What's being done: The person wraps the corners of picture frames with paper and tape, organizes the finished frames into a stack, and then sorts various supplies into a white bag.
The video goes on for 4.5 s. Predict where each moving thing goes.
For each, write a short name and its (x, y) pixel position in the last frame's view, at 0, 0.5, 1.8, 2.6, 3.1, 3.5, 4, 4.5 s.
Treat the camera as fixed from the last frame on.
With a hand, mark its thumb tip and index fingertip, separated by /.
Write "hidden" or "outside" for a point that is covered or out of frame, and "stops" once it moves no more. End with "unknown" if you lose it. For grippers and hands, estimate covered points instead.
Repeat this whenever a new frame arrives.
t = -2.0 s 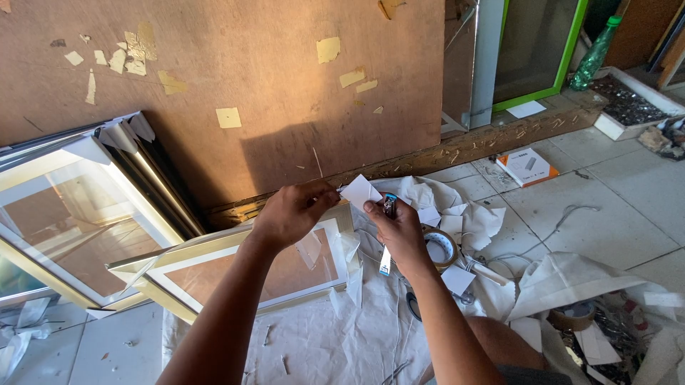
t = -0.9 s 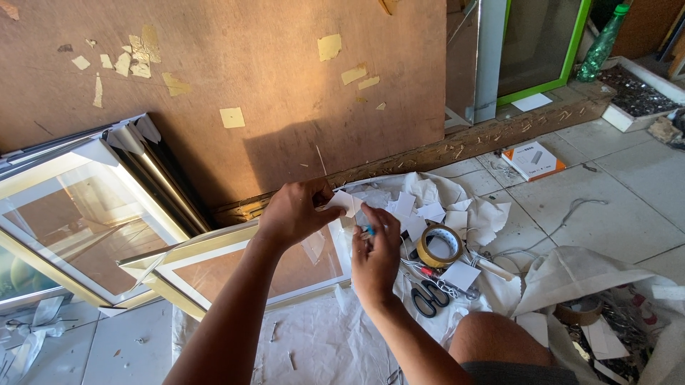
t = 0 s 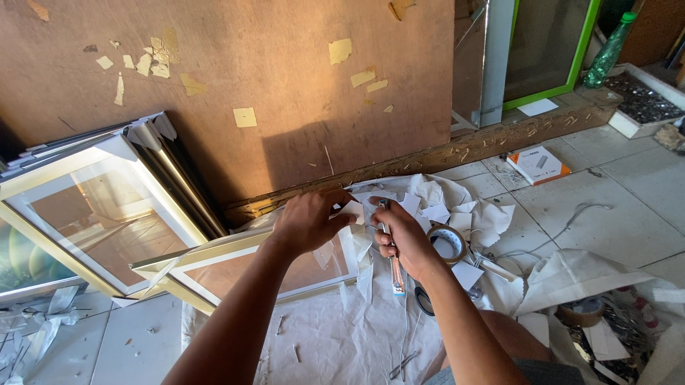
gold picture frame: (255, 265) (249, 308) (244, 357) (251, 270) (266, 264) (262, 265) (254, 282) (233, 325)
blue and silver stapler: (391, 246) (390, 245) (388, 313) (389, 229) (371, 230) (368, 216) (386, 219) (364, 268)
white paper corner piece: (352, 212) (369, 259) (372, 340) (353, 228) (354, 219) (346, 215) (352, 236) (362, 293)
left hand: (347, 217)/(350, 207) (366, 269)/(367, 259) (360, 348)/(361, 335) (349, 227)/(343, 223) (352, 215)/(351, 209) (352, 216)/(342, 208) (343, 234)/(345, 228) (357, 299)/(352, 288)
right hand: (373, 212)/(368, 203) (385, 257)/(378, 236) (383, 337)/(374, 310) (361, 225)/(364, 214) (355, 229)/(361, 206) (350, 215)/(348, 207) (357, 233)/(359, 212) (373, 302)/(353, 266)

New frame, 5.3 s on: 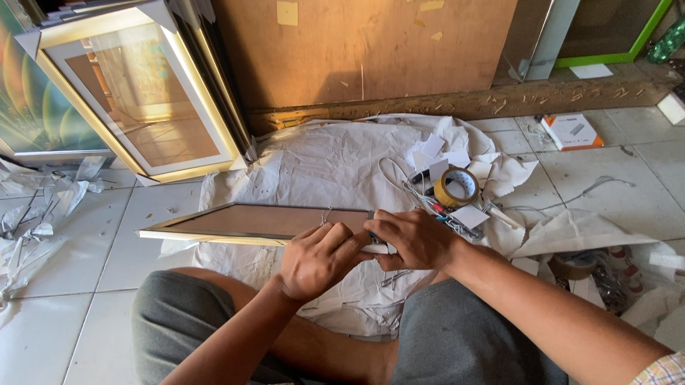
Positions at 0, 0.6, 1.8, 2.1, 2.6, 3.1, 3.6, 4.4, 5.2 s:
gold picture frame: (268, 225) (268, 218) (315, 122) (340, 132) (344, 120) (348, 133) (342, 139) stops
blue and silver stapler: (375, 235) (370, 224) (468, 156) (473, 137) (482, 98) (447, 121) (490, 108) (468, 119) (444, 111)
white paper corner piece: (375, 249) (374, 235) hidden hidden hidden hidden hidden hidden hidden
white paper corner piece: hidden hidden hidden hidden (452, 95) (412, 120) (444, 107) (433, 79) (430, 71)
left hand: (369, 250)/(367, 237) (367, 237)/(359, 231) (348, 77)/(321, 56) (404, 93)/(379, 71) (391, 81)/(395, 79) (397, 103)/(391, 106) (407, 92)/(405, 81) (427, 85)/(399, 80) (433, 77)/(398, 80)
right hand: (373, 254)/(367, 231) (370, 244)/(364, 222) (455, 159)/(455, 160) (434, 144)/(433, 140) (460, 91)/(467, 105) (419, 116)/(432, 95) (458, 103)/(450, 92) (443, 95)/(459, 93) (437, 96)/(451, 70)

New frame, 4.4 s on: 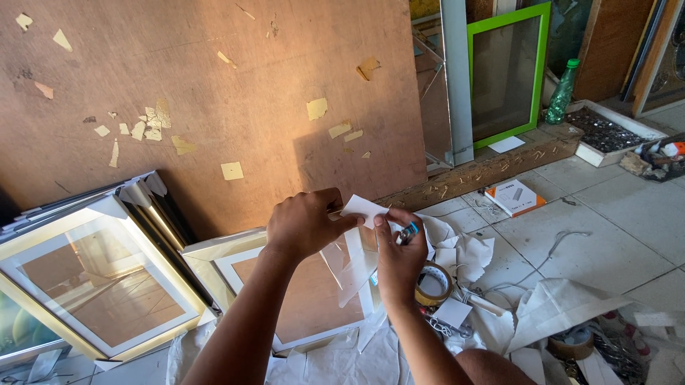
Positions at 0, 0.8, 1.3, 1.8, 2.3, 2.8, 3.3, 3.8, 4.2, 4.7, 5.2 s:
gold picture frame: (294, 289) (291, 287) (290, 289) (290, 288) (290, 288) (289, 289) (288, 288) (290, 287) (291, 287) (290, 288) (291, 306)
blue and silver stapler: (408, 233) (382, 235) (386, 238) (387, 236) (388, 235) (388, 236) (388, 235) (387, 238) (388, 240) (400, 233) (422, 272)
white paper corner piece: (364, 210) (358, 206) (359, 207) (360, 207) (361, 208) (360, 208) (359, 209) (359, 206) (360, 207) (363, 213) (373, 229)
left hand: (358, 219)/(333, 220) (361, 212)/(333, 220) (359, 214)/(334, 220) (361, 214)/(334, 220) (361, 215)/(335, 221) (360, 215)/(335, 220) (361, 215)/(336, 219) (357, 213)/(343, 209) (360, 212)/(338, 211) (365, 218)/(341, 215) (365, 236)/(370, 229)
right hand: (379, 218)/(393, 212) (372, 224)/(376, 201) (373, 223)/(376, 201) (376, 225)/(376, 202) (377, 227)/(377, 203) (377, 227)/(377, 202) (377, 225)/(377, 202) (374, 225)/(378, 204) (372, 224)/(380, 208) (375, 222)/(373, 208) (385, 238)/(384, 236)

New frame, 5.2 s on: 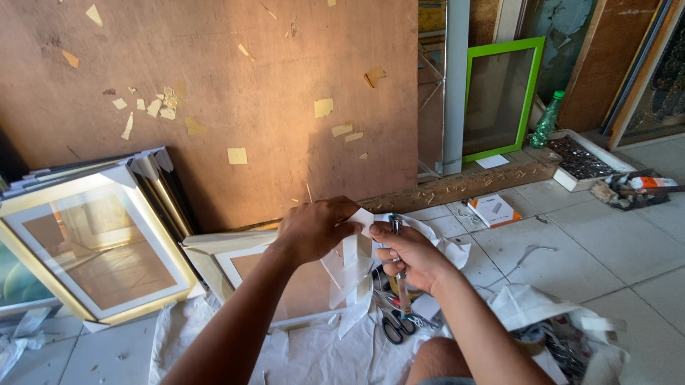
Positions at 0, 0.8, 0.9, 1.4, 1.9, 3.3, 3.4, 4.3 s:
gold picture frame: (284, 278) (277, 356) (279, 373) outside outside (278, 277) (277, 272) (285, 267)
blue and silver stapler: (399, 262) (406, 300) (411, 327) outside hidden (409, 234) (408, 231) (399, 243)
white paper corner piece: (362, 220) (391, 322) (397, 342) outside outside (362, 240) (363, 239) (364, 222)
left hand: (354, 224)/(359, 220) (388, 333)/(384, 320) (394, 350)/(392, 331) outside outside (349, 232)/(346, 233) (350, 230)/(347, 231) (355, 218)/(360, 218)
right hand: (371, 230)/(370, 228) (407, 321)/(397, 284) (394, 359)/(394, 302) outside/(394, 379) outside (375, 233)/(376, 233) (373, 232)/(371, 230) (371, 217)/(374, 222)

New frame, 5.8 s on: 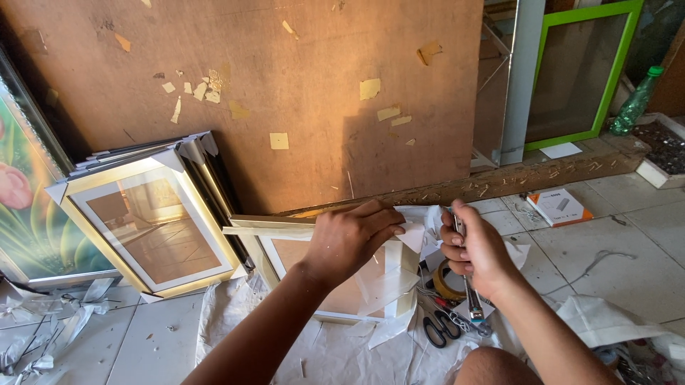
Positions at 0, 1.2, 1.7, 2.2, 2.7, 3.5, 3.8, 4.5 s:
gold picture frame: (326, 273) outside outside outside outside (330, 285) (332, 319) (329, 315)
blue and silver stapler: (467, 267) outside outside outside outside (403, 266) (398, 304) (317, 322)
white paper corner piece: hidden hidden hidden hidden hidden (262, 371) outside outside
white paper corner piece: (411, 235) outside outside outside outside (396, 374) outside hidden
left hand: (400, 226)/(399, 223) outside outside outside outside (261, 292)/(274, 302) (270, 313)/(270, 332) (330, 347)/(337, 343)
right hand: (455, 204)/(444, 224) outside outside outside outside (383, 258)/(391, 275) (379, 294)/(389, 303) (309, 323)/(312, 313)

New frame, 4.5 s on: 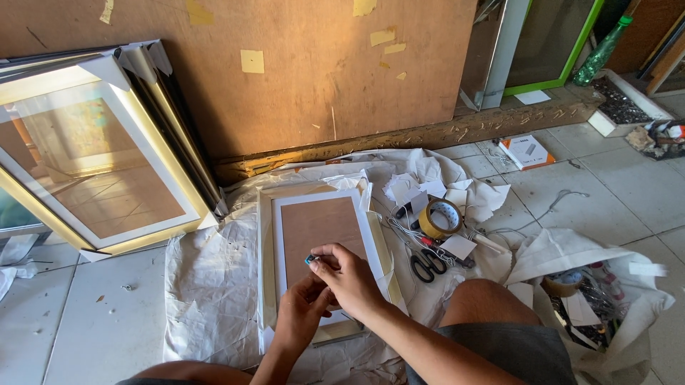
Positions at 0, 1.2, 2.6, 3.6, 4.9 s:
blue and silver stapler: (318, 264) (311, 276) (310, 280) (331, 249) (459, 248)
roll of tan tape: (440, 218) (440, 218) (440, 218) (457, 208) (528, 210)
left hand: (333, 288)/(338, 284) (319, 280)/(309, 277) (318, 281)/(309, 281) (340, 256)/(329, 255) (471, 259)/(460, 250)
right hand: (312, 265)/(312, 255) (329, 250)/(332, 246) (328, 260)/(325, 258) (455, 218)/(456, 207) (603, 341)/(605, 335)

